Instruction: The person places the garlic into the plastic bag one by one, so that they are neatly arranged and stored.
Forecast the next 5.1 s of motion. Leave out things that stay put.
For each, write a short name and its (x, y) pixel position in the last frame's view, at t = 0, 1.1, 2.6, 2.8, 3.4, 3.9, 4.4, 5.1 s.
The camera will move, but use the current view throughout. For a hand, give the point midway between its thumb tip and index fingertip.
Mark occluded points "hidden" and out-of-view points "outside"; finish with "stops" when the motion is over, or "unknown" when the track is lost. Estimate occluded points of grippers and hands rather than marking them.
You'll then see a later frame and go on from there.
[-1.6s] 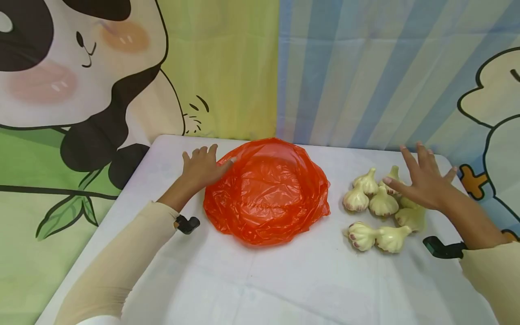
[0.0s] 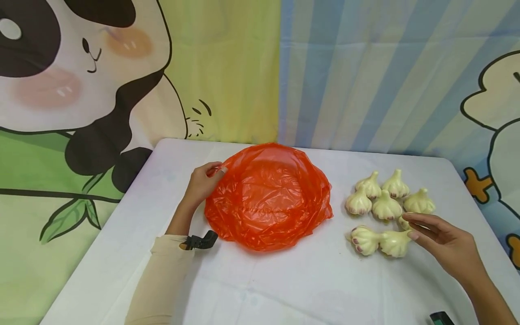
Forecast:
white garlic bulb: (394, 243) (394, 244) (390, 210) (381, 201) (345, 180) (320, 173) (293, 165) (267, 172)
right hand: (408, 225) (402, 234) (403, 203) (393, 193) (354, 172) (325, 163) (296, 154) (266, 162)

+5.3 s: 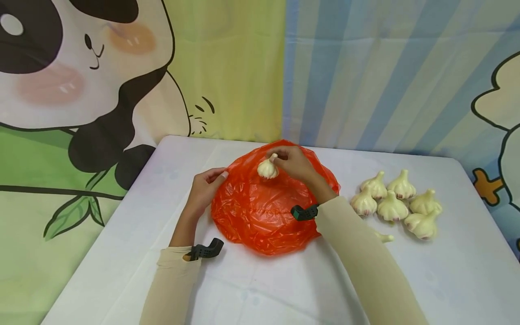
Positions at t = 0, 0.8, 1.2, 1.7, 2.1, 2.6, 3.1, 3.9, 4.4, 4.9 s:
right hand: (266, 158) (267, 157) (266, 156) (270, 154) (275, 155) (294, 154) (334, 164) (391, 205) (387, 226) (384, 232)

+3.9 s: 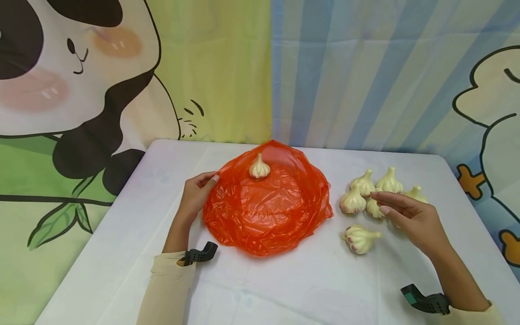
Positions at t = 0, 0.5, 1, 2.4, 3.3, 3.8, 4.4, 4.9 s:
white garlic bulb: (359, 239) (359, 239) (359, 239) (357, 227) (330, 194) (312, 184) (291, 173) (279, 165)
right hand: (379, 202) (376, 223) (373, 229) (372, 217) (345, 183) (324, 172) (300, 161) (286, 153)

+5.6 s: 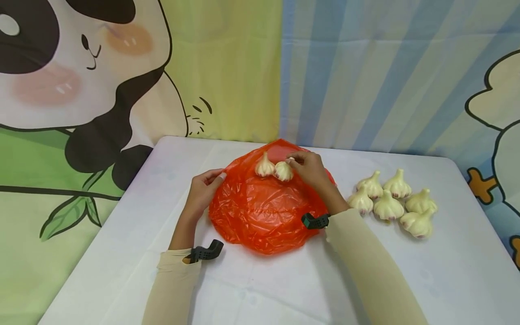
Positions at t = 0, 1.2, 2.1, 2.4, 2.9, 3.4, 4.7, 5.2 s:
right hand: (286, 158) (284, 157) (287, 154) (291, 154) (315, 153) (339, 164) (356, 184) (357, 188)

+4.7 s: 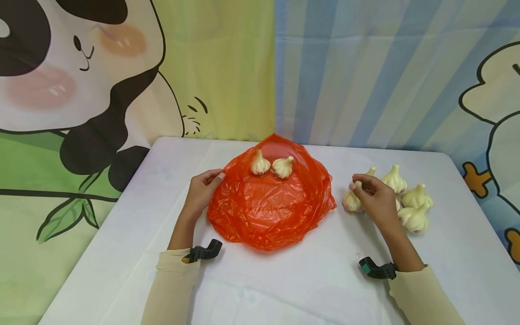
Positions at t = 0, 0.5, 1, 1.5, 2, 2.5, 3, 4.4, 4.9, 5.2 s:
white garlic bulb: (352, 200) (352, 202) (350, 199) (346, 189) (332, 182) (323, 177) (310, 172) (257, 175) (250, 178) (248, 183)
right hand: (352, 181) (353, 184) (354, 180) (353, 169) (341, 161) (332, 156) (317, 151) (257, 157) (250, 160) (247, 165)

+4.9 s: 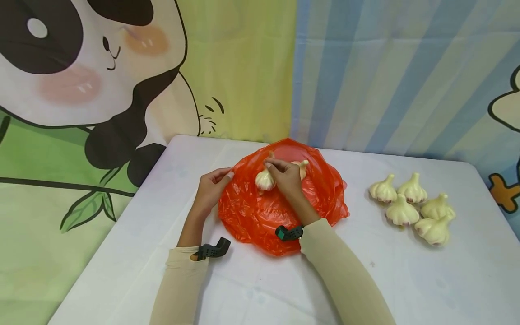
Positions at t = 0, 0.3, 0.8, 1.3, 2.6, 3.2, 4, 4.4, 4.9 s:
right hand: (265, 162) (261, 166) (262, 166) (261, 166) (291, 170) (320, 183) (383, 199) (415, 207) (455, 216)

